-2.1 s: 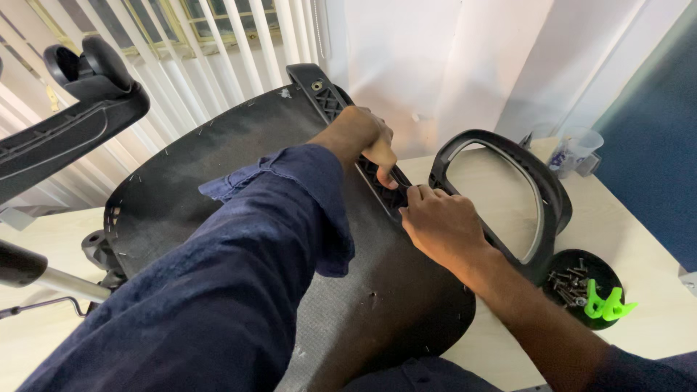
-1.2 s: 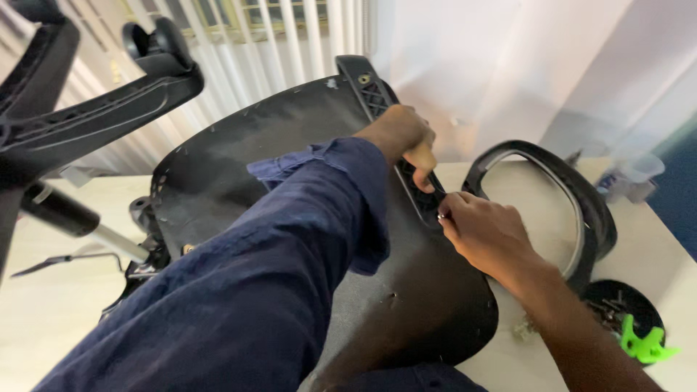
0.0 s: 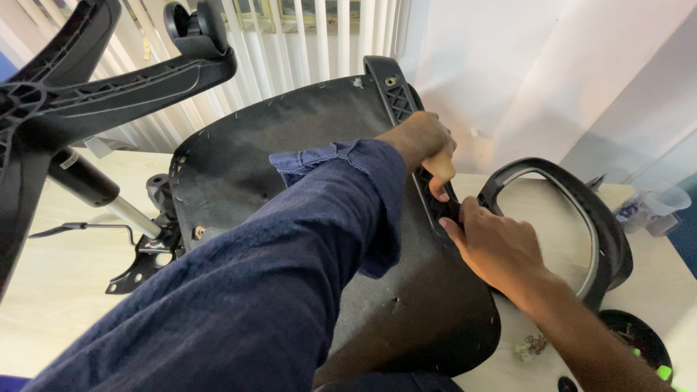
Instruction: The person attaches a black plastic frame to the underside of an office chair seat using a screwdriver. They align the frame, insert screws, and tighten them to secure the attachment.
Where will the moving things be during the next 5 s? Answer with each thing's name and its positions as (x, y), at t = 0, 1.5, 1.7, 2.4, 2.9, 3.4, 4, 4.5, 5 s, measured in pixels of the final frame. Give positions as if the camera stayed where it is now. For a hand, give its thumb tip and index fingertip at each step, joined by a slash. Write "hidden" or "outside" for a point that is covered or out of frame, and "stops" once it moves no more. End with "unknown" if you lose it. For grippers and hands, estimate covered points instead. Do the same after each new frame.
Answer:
black plastic armrest frame: (418, 149) (413, 151) (412, 153) (413, 152) (434, 160) (442, 165) (455, 173) (463, 172) (471, 176)
black office chair seat: (340, 234) (340, 234) (340, 234) (340, 234) (340, 234) (340, 234) (345, 247) (349, 243) (352, 244)
silver screw: hidden (450, 230) (454, 233) (465, 243) (473, 251) stops
left hand: (434, 206)/(425, 166) (433, 210)/(423, 174) (433, 210)/(424, 175) (436, 210)/(428, 176) (450, 213)/(445, 171) (456, 209)/(447, 173) (421, 75)/(371, 72) (437, 88)/(390, 87) (451, 80)/(407, 86)
right hand: (448, 222)/(470, 228) (446, 232)/(461, 230) (446, 233)/(466, 240) (449, 229)/(463, 253) (460, 179)/(466, 172) (446, 231)/(457, 205) (461, 240)/(455, 192) (466, 240)/(462, 189) (466, 245)/(466, 190)

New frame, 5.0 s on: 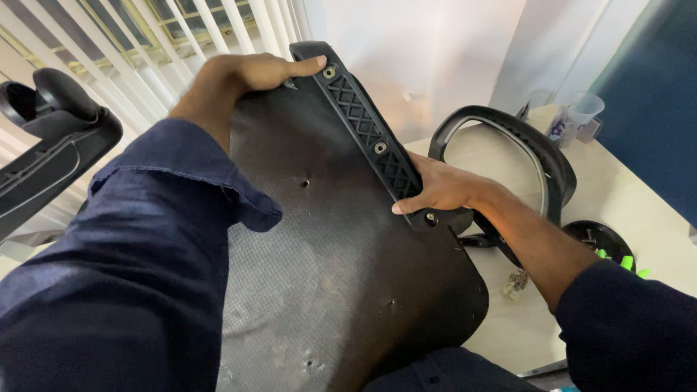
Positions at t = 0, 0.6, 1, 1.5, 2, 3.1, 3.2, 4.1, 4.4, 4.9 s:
black office chair seat: (303, 250) (298, 253) (291, 246) (286, 247) (289, 250) (292, 252) (293, 252) (301, 250) stops
silver screw: hidden hidden hidden hidden hidden (523, 136) (458, 112) (328, 68) stops
right hand: (396, 213)/(384, 161) (396, 212)/(392, 160) (582, 196)/(586, 198) (600, 277)/(601, 269) (580, 276)/(595, 276) (523, 146)/(532, 136) (458, 122)/(465, 108) (331, 68)/(332, 36) (323, 74)/(325, 73) (337, 69)/(334, 69)

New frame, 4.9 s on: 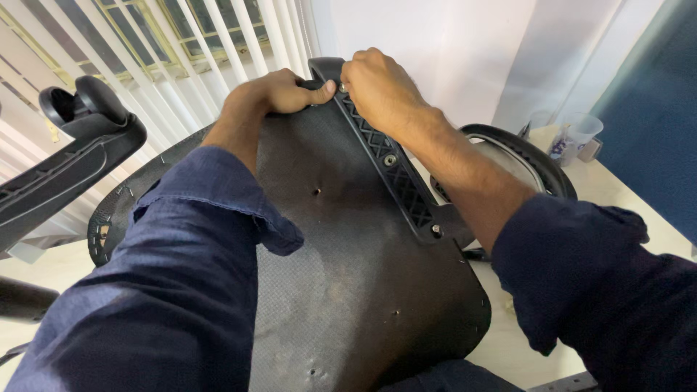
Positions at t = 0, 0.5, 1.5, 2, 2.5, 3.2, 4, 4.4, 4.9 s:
left hand: (338, 92)/(301, 98) (338, 92)/(299, 96) (329, 64)/(308, 93) stops
right hand: (354, 85)/(352, 85) (353, 91)/(354, 78) (333, 77)/(353, 94) (339, 93)/(344, 86) (339, 91)/(353, 85) (341, 90)/(347, 84) (335, 84)/(350, 86) (339, 88)/(344, 79) (336, 82)/(349, 72)

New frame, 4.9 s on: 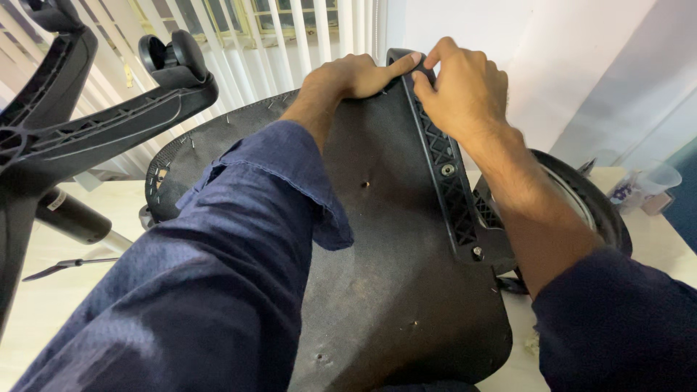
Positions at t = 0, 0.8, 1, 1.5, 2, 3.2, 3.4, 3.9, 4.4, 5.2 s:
left hand: (415, 61)/(375, 79) (416, 60)/(374, 78) (417, 60)/(374, 81) (419, 61)/(375, 83) (419, 60)/(377, 84) (420, 67)/(378, 88) (423, 74)/(374, 87) (420, 67)/(373, 86) stops
right hand: (419, 78)/(434, 69) (421, 84)/(427, 78) (422, 84)/(431, 80) (418, 80)/(438, 77) (427, 89)/(433, 82) (423, 83)/(431, 85) (418, 82)/(436, 85) (425, 84)/(435, 87) (422, 85)/(429, 77) (423, 82)/(430, 79)

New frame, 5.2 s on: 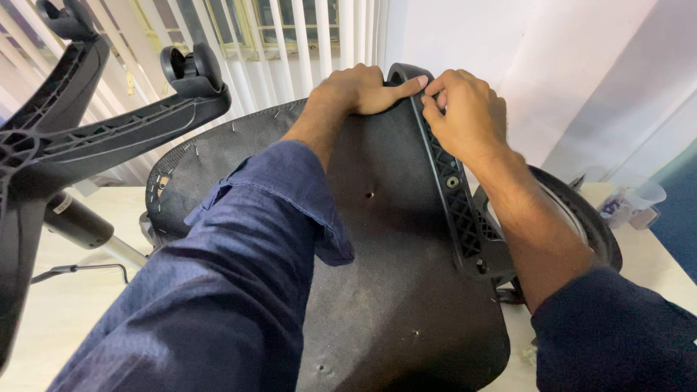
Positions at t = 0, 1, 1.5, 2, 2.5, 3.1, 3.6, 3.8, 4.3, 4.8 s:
left hand: (423, 86)/(375, 100) (426, 88)/(377, 102) (425, 92)/(374, 103) (419, 120)/(378, 98) (410, 124)/(376, 109) (408, 127)/(375, 114) (408, 127)/(370, 113) (408, 123)/(367, 114) (412, 107)/(365, 114) (415, 117)/(361, 119)
right hand: (426, 101)/(433, 98) (427, 99)/(435, 98) (431, 105)/(448, 115) (454, 224)/(451, 212) (458, 227)/(456, 209) (467, 230)/(474, 209) (450, 243)/(482, 196) (444, 238)/(482, 196) (444, 230)/(483, 193) (449, 232)/(475, 199)

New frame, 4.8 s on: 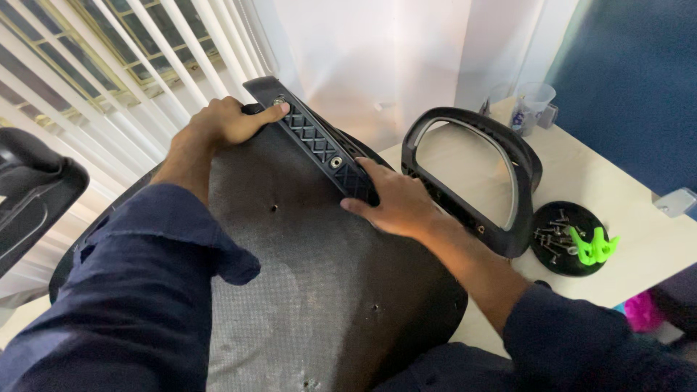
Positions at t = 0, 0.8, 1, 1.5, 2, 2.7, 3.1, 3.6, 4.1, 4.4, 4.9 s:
silver screw: hidden hidden hidden hidden (456, 152) (335, 161) (333, 160) (330, 164) stops
right hand: (349, 203)/(364, 165) (579, 254)/(587, 253) (564, 262)/(573, 256) (562, 253)/(576, 254) (464, 161)/(467, 148) (338, 161)/(335, 140) (337, 159)/(330, 138) (333, 162)/(330, 158) (333, 163)/(333, 162) (333, 166)/(333, 165) (335, 165)/(339, 164)

